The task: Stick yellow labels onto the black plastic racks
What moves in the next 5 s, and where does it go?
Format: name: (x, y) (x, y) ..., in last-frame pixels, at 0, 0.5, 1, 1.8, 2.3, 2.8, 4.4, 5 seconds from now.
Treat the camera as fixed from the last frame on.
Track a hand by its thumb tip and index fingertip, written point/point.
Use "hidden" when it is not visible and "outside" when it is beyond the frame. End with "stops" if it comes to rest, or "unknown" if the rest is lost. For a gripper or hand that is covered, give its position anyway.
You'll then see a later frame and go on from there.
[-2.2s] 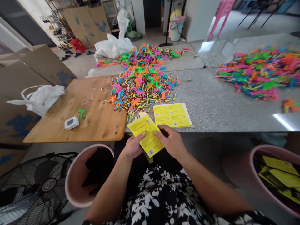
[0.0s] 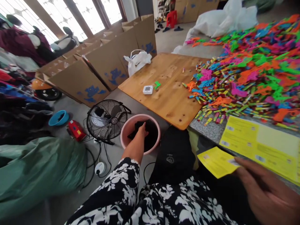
yellow label: (270, 166) (208, 157) (185, 129) (194, 127) (191, 127) (196, 130) hidden hidden
black plastic rack: hidden (130, 126) (176, 127) (190, 133) (188, 131) (194, 134) hidden hidden

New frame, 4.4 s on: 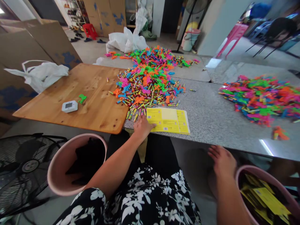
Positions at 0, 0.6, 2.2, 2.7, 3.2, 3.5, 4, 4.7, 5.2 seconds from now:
yellow label backing sheet: (162, 120) (160, 120) (153, 124) stops
yellow label: (171, 126) (171, 126) hidden hidden hidden (114, 136) (108, 126) (108, 129) (108, 131)
black plastic rack: hidden hidden hidden hidden (67, 153) (81, 148) (107, 134) stops
left hand: (154, 124)/(146, 118) (152, 120)/(144, 114) (128, 120)/(124, 115) unknown
right hand: (221, 145)/(214, 145) (167, 135)/(168, 132) unknown

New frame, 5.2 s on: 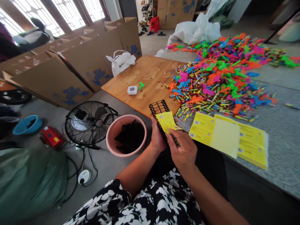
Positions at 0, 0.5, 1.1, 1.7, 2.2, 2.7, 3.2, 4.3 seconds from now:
yellow label: (167, 121) (167, 121) (167, 127) (172, 131) (166, 129) (170, 130) (183, 131) (174, 132)
black plastic rack: (163, 122) (161, 120) (166, 127) (170, 132) (164, 133) (168, 133) hidden (171, 134)
left hand: (152, 117)/(174, 117) (151, 117)/(172, 116) (155, 116)/(174, 118) (163, 119)/(176, 123) (158, 117)/(174, 124) (162, 118)/(178, 124) unknown
right hand: (168, 136)/(168, 130) (167, 137)/(167, 130) (181, 123)/(183, 119) (183, 123)/(183, 125) (198, 130)/(198, 133) (177, 130)/(178, 130) (193, 130)/(193, 130) (178, 129)/(184, 134)

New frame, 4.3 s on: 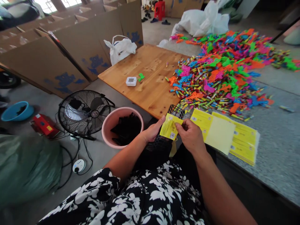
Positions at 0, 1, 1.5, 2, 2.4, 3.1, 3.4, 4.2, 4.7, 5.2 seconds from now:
yellow label backing sheet: (211, 130) (211, 130) (211, 130) (211, 130) (211, 128) (205, 140) (204, 147) (210, 120) stops
yellow label: (171, 126) (182, 127) hidden hidden hidden hidden hidden hidden hidden hidden
black plastic rack: (168, 128) (181, 131) hidden hidden hidden hidden hidden hidden hidden hidden
yellow label: hidden (199, 130) (199, 130) (199, 130) (199, 130) hidden hidden (281, 139) (229, 138) (180, 137)
yellow label: hidden (202, 117) (202, 117) (202, 117) (202, 117) hidden hidden (220, 120) stops
left hand: (165, 118)/(174, 127) (182, 127)/(184, 128) (176, 132)/(179, 125) (150, 121)/(148, 121) (196, 133)/(192, 133) (199, 136)/(196, 133) (200, 144)/(197, 143) (194, 117)/(195, 112) (127, 118)/(126, 117) (121, 125)/(122, 123)
right hand: (175, 123)/(180, 129) (183, 140)/(179, 135) unknown

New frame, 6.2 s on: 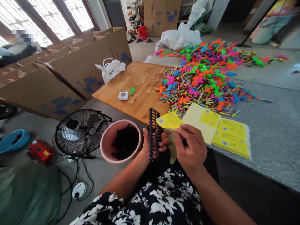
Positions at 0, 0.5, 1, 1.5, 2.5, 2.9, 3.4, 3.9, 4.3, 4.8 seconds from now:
yellow label: (170, 121) (169, 117) (166, 120) (164, 123) (166, 124) (169, 122) (167, 121) (166, 124) (164, 125) (170, 135)
black plastic rack: (155, 134) (161, 132) (163, 131) (163, 131) (162, 131) (164, 132) (163, 132) (163, 131) (162, 129) (170, 136)
left hand: (146, 126)/(163, 131) (153, 128)/(166, 128) (157, 128)/(170, 127) (157, 128)/(170, 123) (157, 124)/(170, 122) (158, 124)/(170, 124) (158, 125)/(170, 124) (159, 125)/(171, 123) (158, 124)/(171, 122) (162, 130)/(176, 134)
right hand: (177, 134)/(176, 130) (174, 130)/(174, 126) (169, 132)/(168, 127) (166, 135)/(165, 131) (167, 137)/(164, 132) (171, 135)/(168, 129) (168, 135)/(166, 129) (167, 136)/(164, 132) (162, 139)/(161, 134) (177, 125)/(184, 122)

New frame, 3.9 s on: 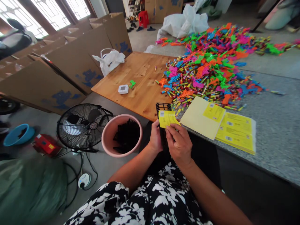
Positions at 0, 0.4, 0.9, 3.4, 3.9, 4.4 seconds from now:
yellow label backing sheet: (203, 117) (203, 117) (203, 117) (183, 133) (188, 141) (193, 140)
yellow label: (168, 119) (165, 120) (171, 131) hidden hidden hidden
black plastic rack: (164, 126) (163, 124) (171, 131) hidden hidden hidden
yellow label: (214, 112) (214, 112) (214, 112) (194, 126) (198, 131) (205, 131)
left hand: (160, 120)/(172, 118) (159, 119)/(172, 116) (163, 125)/(177, 129) unknown
right hand: (168, 132)/(165, 127) (163, 135)/(162, 129) (179, 120)/(187, 116) (195, 152)/(188, 146) (193, 141)/(196, 135) (205, 141)/(204, 138)

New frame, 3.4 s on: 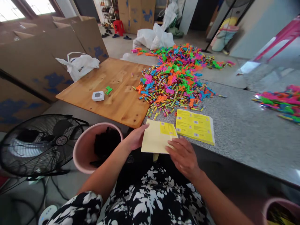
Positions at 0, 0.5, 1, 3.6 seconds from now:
yellow label backing sheet: (158, 136) (162, 143) (166, 141) hidden
yellow label: (168, 129) (170, 133) (176, 132) hidden
right hand: (170, 152)/(164, 148) (168, 142)/(170, 137) (176, 141)/(176, 138) unknown

